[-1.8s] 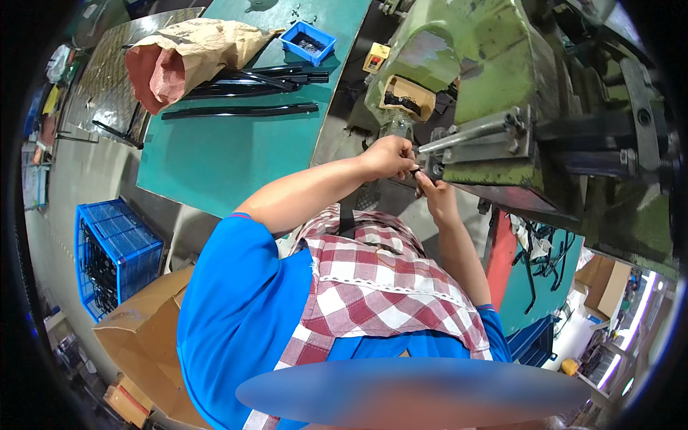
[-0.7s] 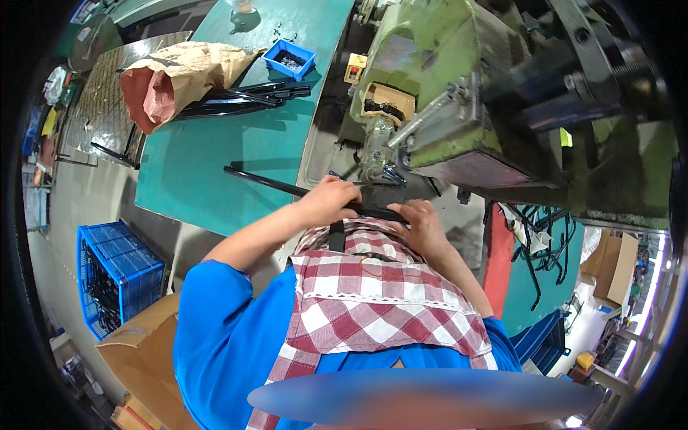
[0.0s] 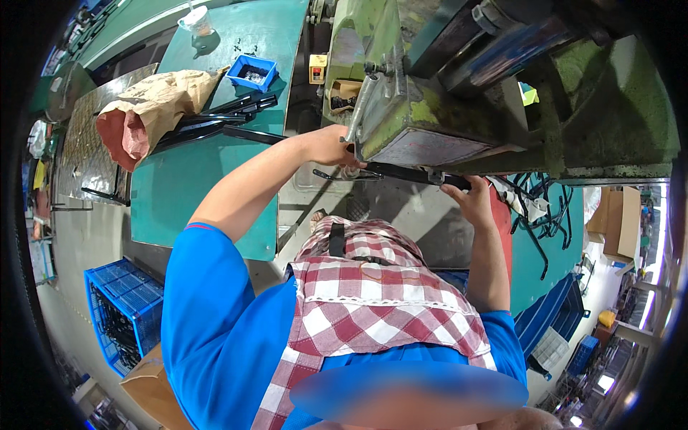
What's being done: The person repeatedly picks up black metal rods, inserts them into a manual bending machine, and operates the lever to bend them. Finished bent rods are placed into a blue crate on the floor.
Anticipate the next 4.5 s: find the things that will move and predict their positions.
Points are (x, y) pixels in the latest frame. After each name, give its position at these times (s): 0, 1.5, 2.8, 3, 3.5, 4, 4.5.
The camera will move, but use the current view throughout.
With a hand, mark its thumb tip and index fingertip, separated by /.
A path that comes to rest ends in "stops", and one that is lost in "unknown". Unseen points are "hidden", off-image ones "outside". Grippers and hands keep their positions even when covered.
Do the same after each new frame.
long glossy black metal tube: (349, 161) (340, 166) (338, 168) (331, 165) (356, 191) (327, 188) (323, 176)
left hand: (363, 167)/(364, 158) (360, 163)/(342, 168) (360, 102)/(359, 103) (360, 106)/(362, 107) (380, 173)/(377, 164) (360, 171)/(353, 167) (374, 171)/(355, 169)
right hand: (443, 188)/(449, 177) (424, 177)/(444, 152) (396, 193)/(401, 194) (395, 194)/(399, 181) (410, 204)/(415, 187) (372, 185)/(369, 164) (375, 177)/(377, 155)

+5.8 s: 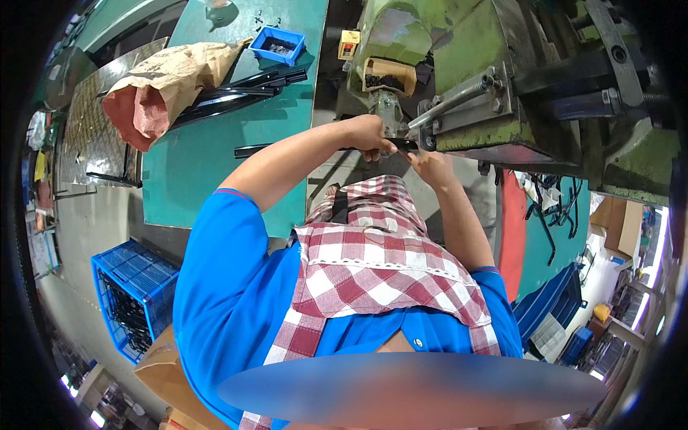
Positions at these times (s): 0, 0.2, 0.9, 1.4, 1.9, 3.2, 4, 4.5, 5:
long glossy black metal tube: (376, 144) (375, 145) (366, 175) (384, 184) (319, 188) (347, 170) (343, 187) (376, 164) (359, 173)
thin curved black metal linkage: hidden hidden (395, 138) (464, 202) (405, 196) (408, 201) (394, 174) (391, 148) (386, 149)
left hand: (394, 155)/(374, 154) (386, 166)/(368, 154) (411, 177)/(405, 159) (406, 172)/(390, 180) (356, 147)/(349, 143) (370, 85)/(370, 83) (382, 145)/(361, 135) (388, 140)/(383, 139) (370, 142)/(363, 138)
right hand: (406, 156)/(420, 156) (405, 152)/(419, 154) (440, 178)/(455, 165) (506, 224)/(494, 216) (505, 189)/(499, 199) (420, 214)/(423, 209) (400, 178)/(403, 164) (400, 156)/(406, 138) (403, 158)/(409, 147)

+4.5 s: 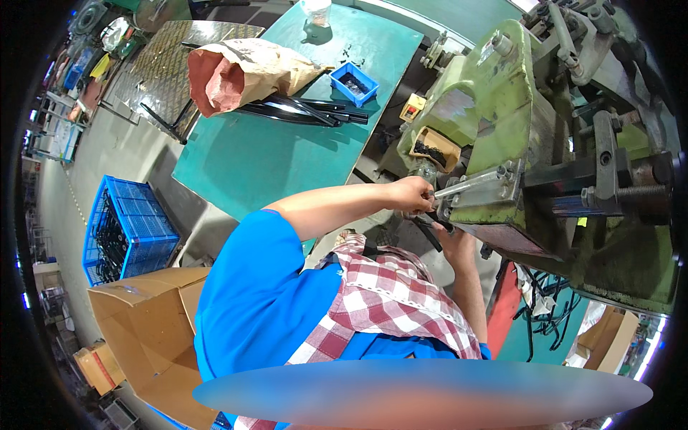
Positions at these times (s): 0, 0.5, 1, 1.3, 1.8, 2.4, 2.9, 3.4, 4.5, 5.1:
long glossy black metal tube: (419, 225) (397, 226) (378, 201) (390, 196) (426, 214) (426, 214) (426, 214) (426, 214) (426, 214) (409, 209)
long glossy black metal tube: hidden hidden (299, 119) (287, 122) (364, 176) (401, 207) (401, 207) (405, 206) (411, 191) (406, 197)
left hand: (431, 209)/(426, 206) (413, 203)/(409, 198) (325, 117)/(326, 113) (314, 120)/(315, 117) (410, 242)/(419, 232) (388, 208)/(390, 193) (395, 213)/(396, 201) (406, 216)/(404, 204) (422, 202)/(423, 186) (413, 196)/(405, 194)
right hand: (435, 226)/(447, 212) (435, 229)/(444, 221) (435, 234)/(446, 221) (445, 236)/(453, 229) (414, 240)/(421, 223) (464, 264)/(475, 253) (468, 264)/(476, 251) (473, 257)/(486, 244) (504, 242)/(498, 240) (500, 237)/(496, 233)

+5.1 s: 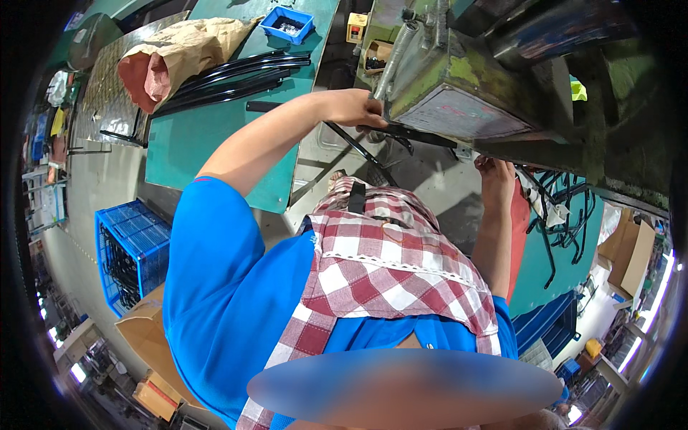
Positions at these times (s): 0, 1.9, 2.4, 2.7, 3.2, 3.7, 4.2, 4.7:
long glossy black metal tube: (360, 148) (347, 143) (346, 130) (345, 134) (346, 138) (349, 142) (369, 143) (330, 164)
left hand: (384, 123)/(375, 122) (387, 131)/(391, 120) (380, 129)/(368, 124) (372, 124)/(373, 123) (403, 68)/(402, 67) (404, 69)/(403, 72) (406, 69)/(405, 70) (407, 61)/(407, 58)
right hand: (497, 152)/(492, 149) (417, 148)/(424, 139) (417, 150)/(428, 141) (416, 149)/(426, 141) (422, 154)/(433, 152) (426, 160)/(443, 142) (431, 166)/(446, 152) (443, 160)/(457, 141)

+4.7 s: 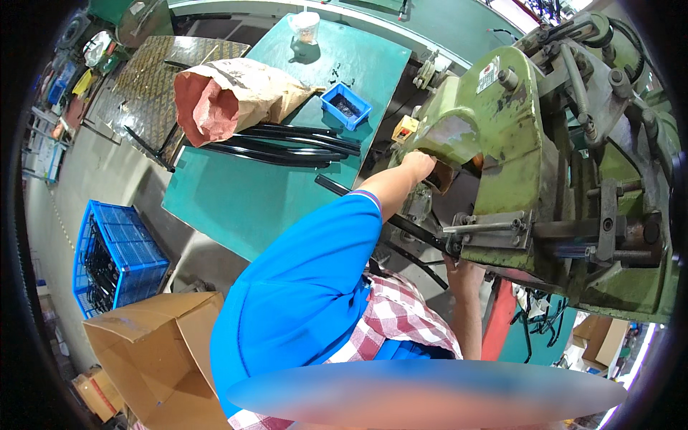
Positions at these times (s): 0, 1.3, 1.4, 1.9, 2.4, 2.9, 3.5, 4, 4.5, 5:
long glossy black metal tube: (398, 250) hidden hidden hidden (391, 264) hidden hidden (374, 269) hidden hidden
long glossy black metal tube: (403, 224) (395, 240) (396, 246) (408, 267) (402, 262) (403, 271) (393, 267) (394, 269) (400, 265) (395, 226)
left hand: (426, 167)/(425, 164) (423, 205)/(426, 205) (419, 190)/(422, 189) (420, 168)/(418, 168) (418, 168)/(415, 170) (418, 171)/(416, 172) (410, 170)/(415, 169) (417, 196)/(417, 193) (415, 225)/(413, 222) (421, 233)/(410, 226)
right hand: (445, 255)/(458, 241) (440, 261)/(443, 249) (439, 266)/(443, 253) (437, 289)/(443, 276) (437, 282)/(441, 270) (431, 285)/(434, 274) (428, 282)/(430, 269) (427, 284)/(429, 271) (430, 275)/(433, 264) (428, 240)/(434, 226)

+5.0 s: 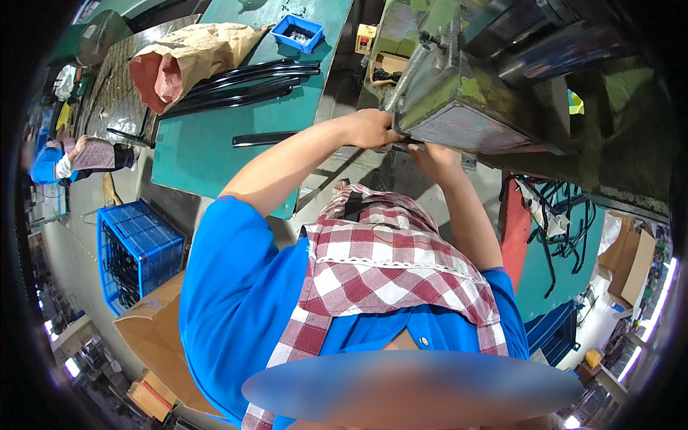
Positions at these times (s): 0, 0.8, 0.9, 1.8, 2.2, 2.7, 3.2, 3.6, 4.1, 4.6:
long glossy black metal tube: hidden hidden hidden hidden (361, 155) (391, 191) (421, 230) (444, 261) (442, 294) (439, 271)
long glossy black metal tube: (371, 135) (364, 137) (367, 137) (374, 138) (368, 144) (410, 186) (414, 202) (449, 247) (460, 234) (458, 201)
thin curved black metal linkage: hidden hidden hidden hidden hidden hidden hidden hidden (458, 282) (455, 242)
left hand: (401, 139)/(390, 135) (393, 146)/(383, 139) (394, 147)/(383, 140) (376, 164)/(371, 143) (381, 153)/(370, 158) (393, 194)/(381, 192) (395, 202)/(392, 188) (437, 248)/(442, 236) (451, 228)/(450, 217) (447, 197)/(442, 188)
right hand: (413, 147)/(416, 129) (403, 151)/(409, 140) (403, 150)/(409, 140) (413, 147)/(416, 137) (422, 150)/(429, 139) (436, 199)/(440, 185) (436, 226)/(450, 222) (464, 299)/(478, 304) (504, 353)/(511, 352) (441, 311)/(451, 312)

